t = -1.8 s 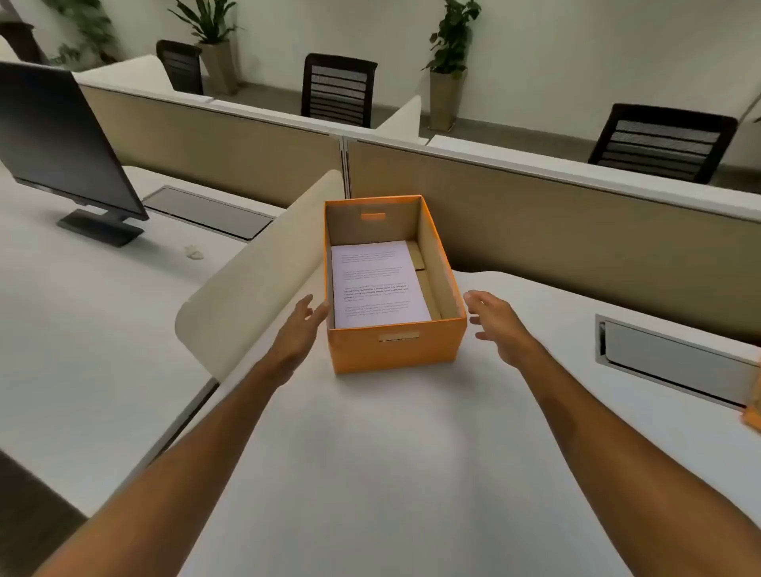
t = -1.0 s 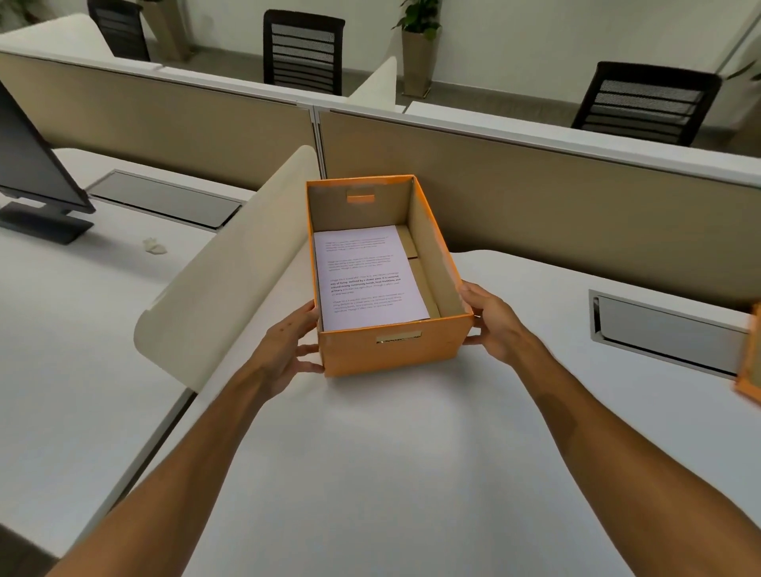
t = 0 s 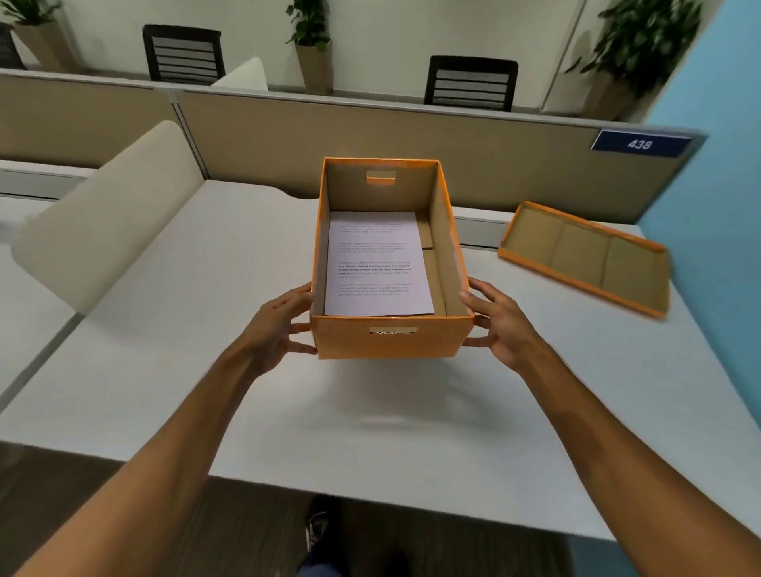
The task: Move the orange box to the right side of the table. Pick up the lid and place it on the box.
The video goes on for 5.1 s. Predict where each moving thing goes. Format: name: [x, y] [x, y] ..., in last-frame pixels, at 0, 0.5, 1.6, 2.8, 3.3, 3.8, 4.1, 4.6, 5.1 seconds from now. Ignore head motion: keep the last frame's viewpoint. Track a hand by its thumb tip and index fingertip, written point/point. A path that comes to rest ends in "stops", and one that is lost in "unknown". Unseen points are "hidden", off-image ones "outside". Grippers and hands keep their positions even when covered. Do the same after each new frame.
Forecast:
orange cardboard box: [388, 262] [425, 322] [392, 344] stops
orange box lid: [585, 258] [585, 258] [585, 258] [585, 258] [585, 258] [576, 255] [575, 256] [590, 239] [592, 256]
left hand: [316, 288]/[322, 283] [344, 357]/[351, 347] [329, 396]/[330, 381] [606, 329]/[591, 297] [586, 265]/[569, 242] [531, 247]/[506, 239] [521, 247]/[510, 243] [543, 235]/[523, 213] [561, 244]/[533, 218]
right hand: [460, 291]/[460, 277] [504, 378]/[505, 358] [498, 422]/[499, 407] [721, 362]/[714, 347] [677, 305]/[680, 296] [652, 298]/[676, 301] [661, 305]/[658, 295] [686, 300]/[688, 291] [721, 336]/[713, 330]

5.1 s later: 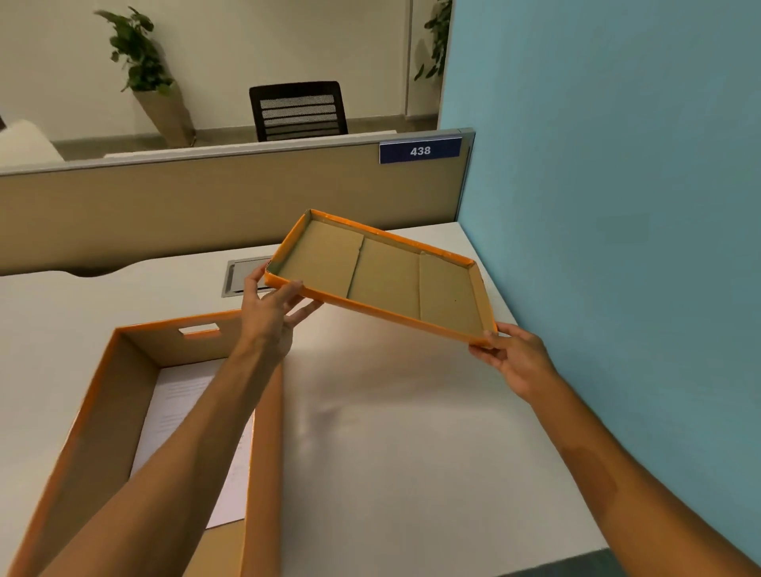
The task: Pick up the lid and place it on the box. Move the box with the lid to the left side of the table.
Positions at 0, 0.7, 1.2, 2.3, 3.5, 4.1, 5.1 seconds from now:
orange box lid: [383, 276] [296, 301] [210, 275] [144, 395] [165, 435] [178, 431] [214, 435]
left hand: [303, 286]/[276, 262] [175, 322]/[134, 290] [32, 347]/[36, 306] outside/[2, 485] [29, 547]/[44, 515] [65, 442]/[46, 400] [99, 328]/[121, 343]
right hand: [486, 336]/[485, 328] [381, 391]/[391, 373] [279, 402]/[306, 375] [217, 462]/[251, 431] [230, 497]/[260, 468] [226, 412]/[249, 374] [257, 302]/[260, 296]

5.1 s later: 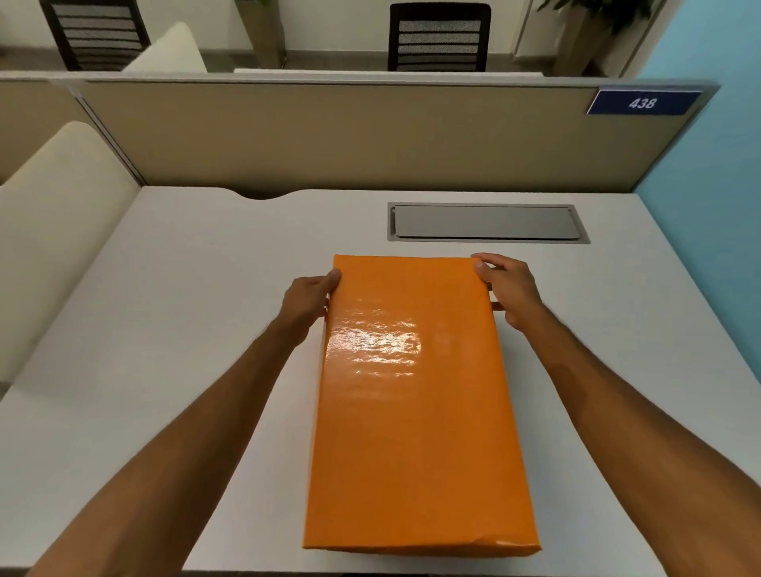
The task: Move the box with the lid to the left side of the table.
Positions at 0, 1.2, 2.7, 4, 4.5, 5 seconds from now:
orange cardboard box: hidden hidden [379, 542] [47, 281] [50, 248] [52, 251]
orange box lid: [416, 387] [415, 394] [373, 365] [119, 221] [117, 200] [116, 201]
left hand: [338, 267]/[343, 284] [340, 328]/[340, 317] [289, 404]/[278, 372] [47, 242]/[55, 230] [49, 220]/[56, 210] [45, 213]/[44, 204]
right hand: [480, 262]/[476, 254] [496, 329]/[496, 317] [463, 397]/[465, 361] [168, 237]/[197, 224] [162, 216]/[188, 206] [171, 213]/[201, 204]

